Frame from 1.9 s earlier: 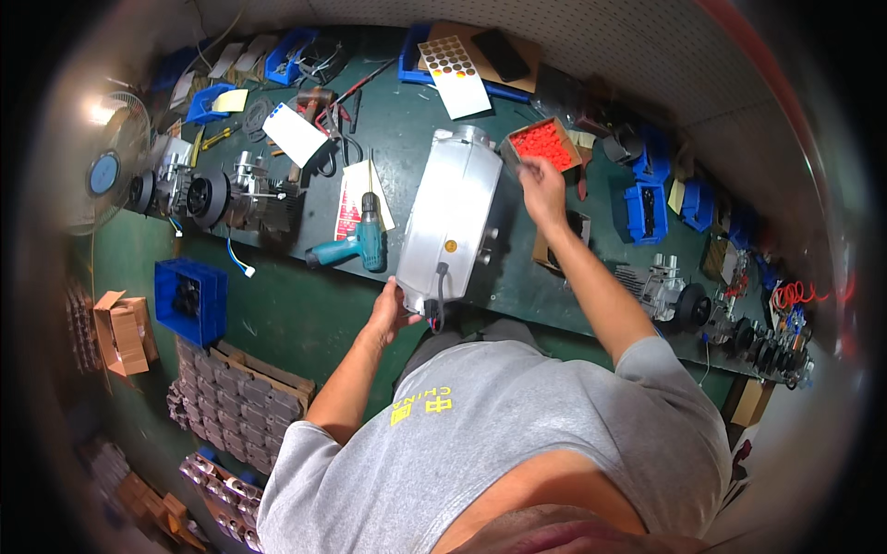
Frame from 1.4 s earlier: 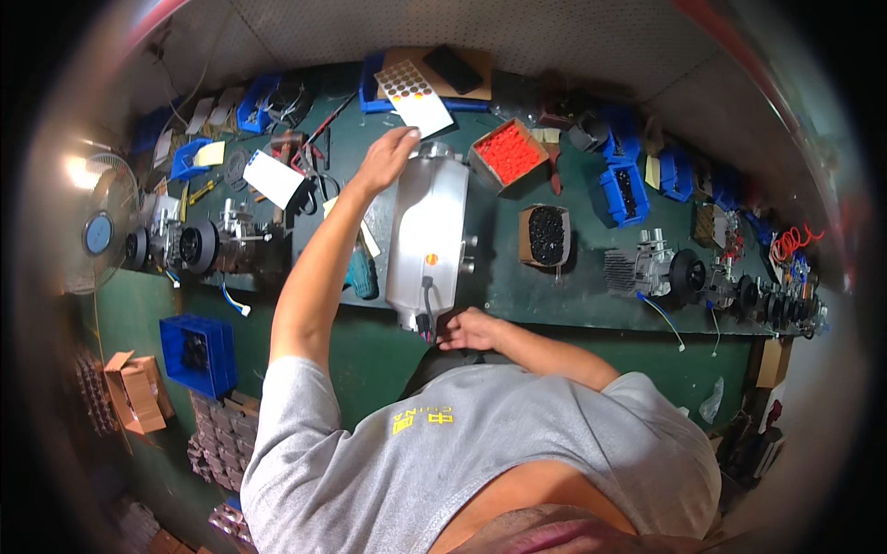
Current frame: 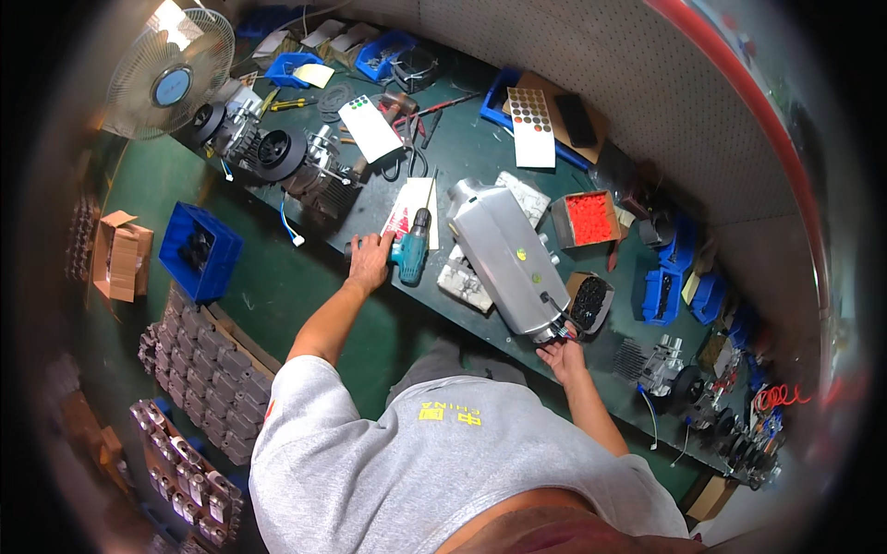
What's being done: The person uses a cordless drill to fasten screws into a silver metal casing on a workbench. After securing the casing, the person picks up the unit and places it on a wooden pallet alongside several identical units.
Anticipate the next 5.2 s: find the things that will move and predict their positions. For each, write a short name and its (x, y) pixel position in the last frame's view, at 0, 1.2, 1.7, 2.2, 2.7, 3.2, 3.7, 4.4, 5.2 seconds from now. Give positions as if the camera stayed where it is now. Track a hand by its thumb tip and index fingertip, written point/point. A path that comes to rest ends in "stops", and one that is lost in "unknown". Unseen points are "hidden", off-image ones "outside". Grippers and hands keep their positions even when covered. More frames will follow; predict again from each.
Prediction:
teal cordless drill: (413, 249) (368, 280) (375, 285) (375, 288) (371, 276) stops
left hand: (378, 260)/(389, 232) (388, 287)/(390, 292) (395, 292)/(399, 298) (396, 294)/(399, 299) (389, 283)/(396, 278) (389, 282)/(397, 279) (389, 281)/(394, 281) (391, 284)/(394, 286) (380, 273)/(396, 283)
right hand: (566, 323)/(550, 325) (498, 178)/(485, 167) (476, 179)/(467, 175) (472, 182)/(468, 177) (470, 184)/(468, 178) (470, 184)/(468, 178) (470, 185)/(468, 179) (472, 184)/(469, 177) (477, 189)/(469, 176)

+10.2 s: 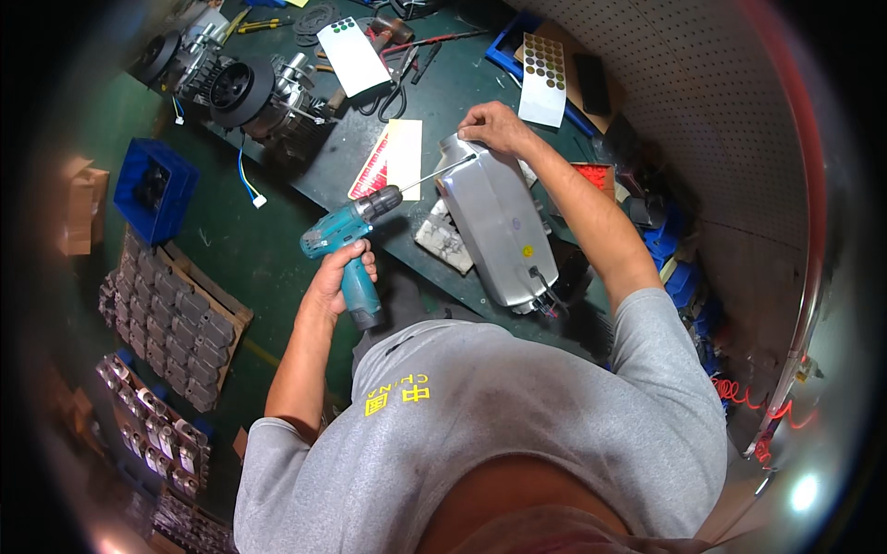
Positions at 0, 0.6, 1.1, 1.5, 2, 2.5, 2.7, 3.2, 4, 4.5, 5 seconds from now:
silver metal casing unit: (498, 224) (498, 225) (499, 223) (500, 223) (500, 226) (483, 216) (481, 214) (466, 198) (443, 187) (463, 196) (542, 339)
teal cordless drill: (345, 233) (344, 233) (344, 232) (333, 240) (374, 206) stops
left hand: (362, 242)/(365, 247) (364, 241)/(365, 247) (364, 241)/(368, 245) (346, 249)/(360, 248) (363, 224)/(357, 191) (424, 151)/(421, 131) (443, 127)/(445, 123) (491, 93)/(462, 105) (541, 114)/(510, 104) (504, 83)/(481, 92) (501, 230)/(501, 256)
right hand: (461, 135)/(463, 132) (461, 135)/(462, 132) (462, 134)/(463, 131) (468, 129)/(467, 124) (588, 277)/(575, 281) (543, 297)/(534, 290) (538, 287)/(531, 279) (512, 282)/(494, 273) (460, 269)/(435, 268) (508, 290)/(491, 278) (585, 411)/(617, 386)

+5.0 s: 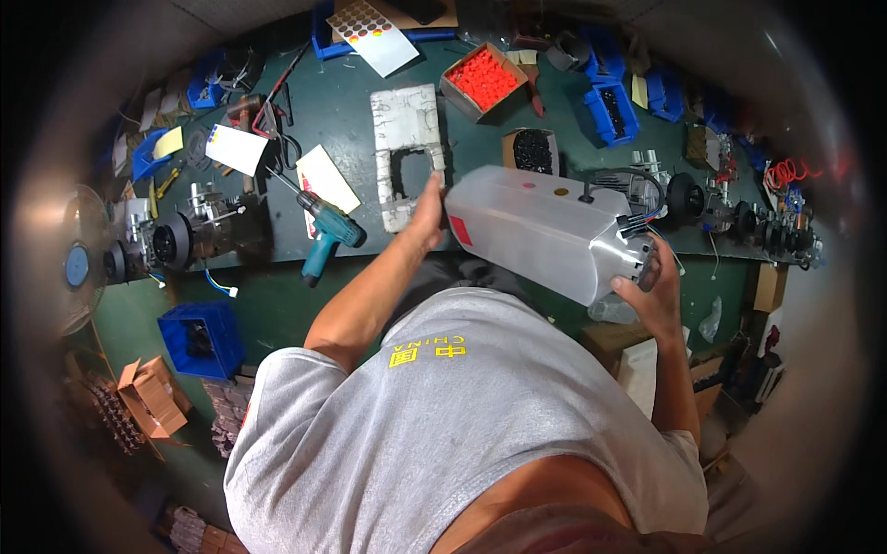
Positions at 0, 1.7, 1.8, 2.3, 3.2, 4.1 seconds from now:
silver metal casing unit: (542, 234) (494, 194) (493, 195) (469, 209) (454, 209) (499, 204)
left hand: (435, 171)/(461, 189) (540, 236)/(557, 201) (541, 237)/(556, 200) (532, 223)/(540, 186) (534, 227)/(539, 200) (547, 221)/(550, 187)
right hand: (613, 279)/(636, 231) (568, 117)/(564, 119) (570, 115)/(567, 117) (568, 206)/(553, 199) (525, 227)/(525, 226) (523, 87)/(488, 103)

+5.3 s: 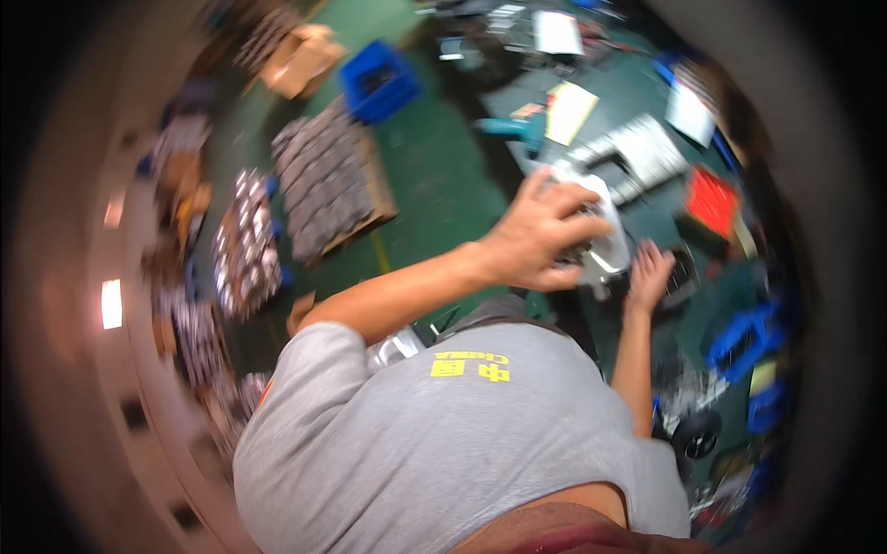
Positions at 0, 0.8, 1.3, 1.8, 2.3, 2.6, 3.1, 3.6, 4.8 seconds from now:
silver metal casing unit: (586, 229) (526, 249) (401, 220) (328, 202) (277, 231) (259, 238) (241, 258) (227, 290) (212, 328)
left hand: (573, 263)/(602, 225) (448, 232)/(444, 210) (317, 229)/(322, 219) (271, 227)/(272, 220) (244, 265)/(246, 261) (228, 268)/(229, 264) (217, 289)/(218, 287) (210, 319)/(211, 317) (204, 350)/(205, 347)
right hand: (666, 252)/(650, 240) (628, 235)/(609, 246) (490, 162)/(490, 181) (374, 137)/(378, 149) (297, 172)/(304, 176) (278, 184)/(285, 187) (251, 213)/(257, 216) (230, 246)/(236, 249) (213, 296)/(215, 298)

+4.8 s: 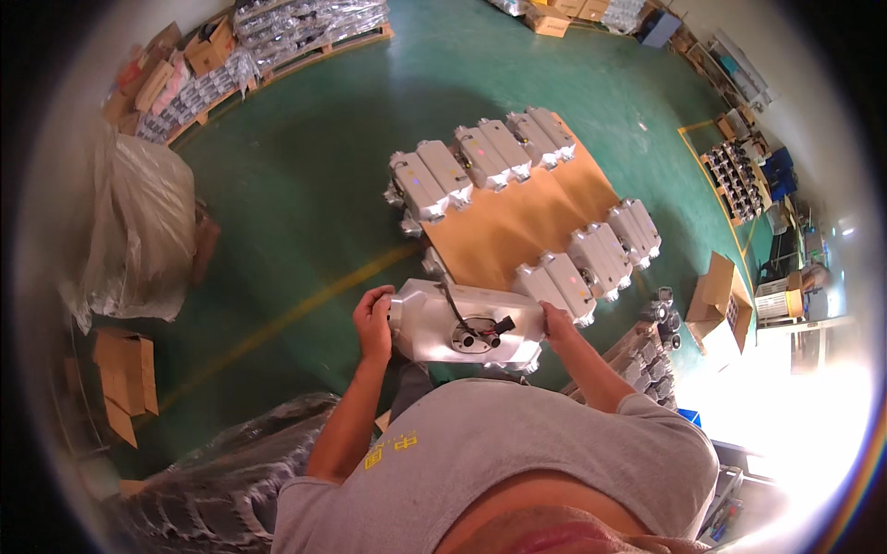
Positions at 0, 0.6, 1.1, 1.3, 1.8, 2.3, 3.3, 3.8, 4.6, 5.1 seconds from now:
silver metal casing unit: (464, 323) (383, 221) (334, 131) (335, 105) (375, 72) (434, 48) (528, 65) (568, 107) (568, 133) (565, 136)
left hand: (386, 299)/(394, 291) (313, 176)/(321, 173) (280, 102)/(288, 102) (293, 75)/(300, 76) (360, 35)/(365, 41) (426, 15)/(428, 24) (529, 42)/(521, 49) (554, 83)/(551, 89) (555, 109)/(554, 114) (552, 110)/(551, 116)
right hand: (543, 302)/(539, 314) (464, 224)/(459, 235) (408, 128)/(403, 141) (407, 107)/(402, 122) (424, 100)/(413, 112) (468, 77)/(460, 85) (547, 93)/(542, 97) (591, 127)/(587, 132) (591, 157)/(590, 162) (588, 163)/(585, 166)

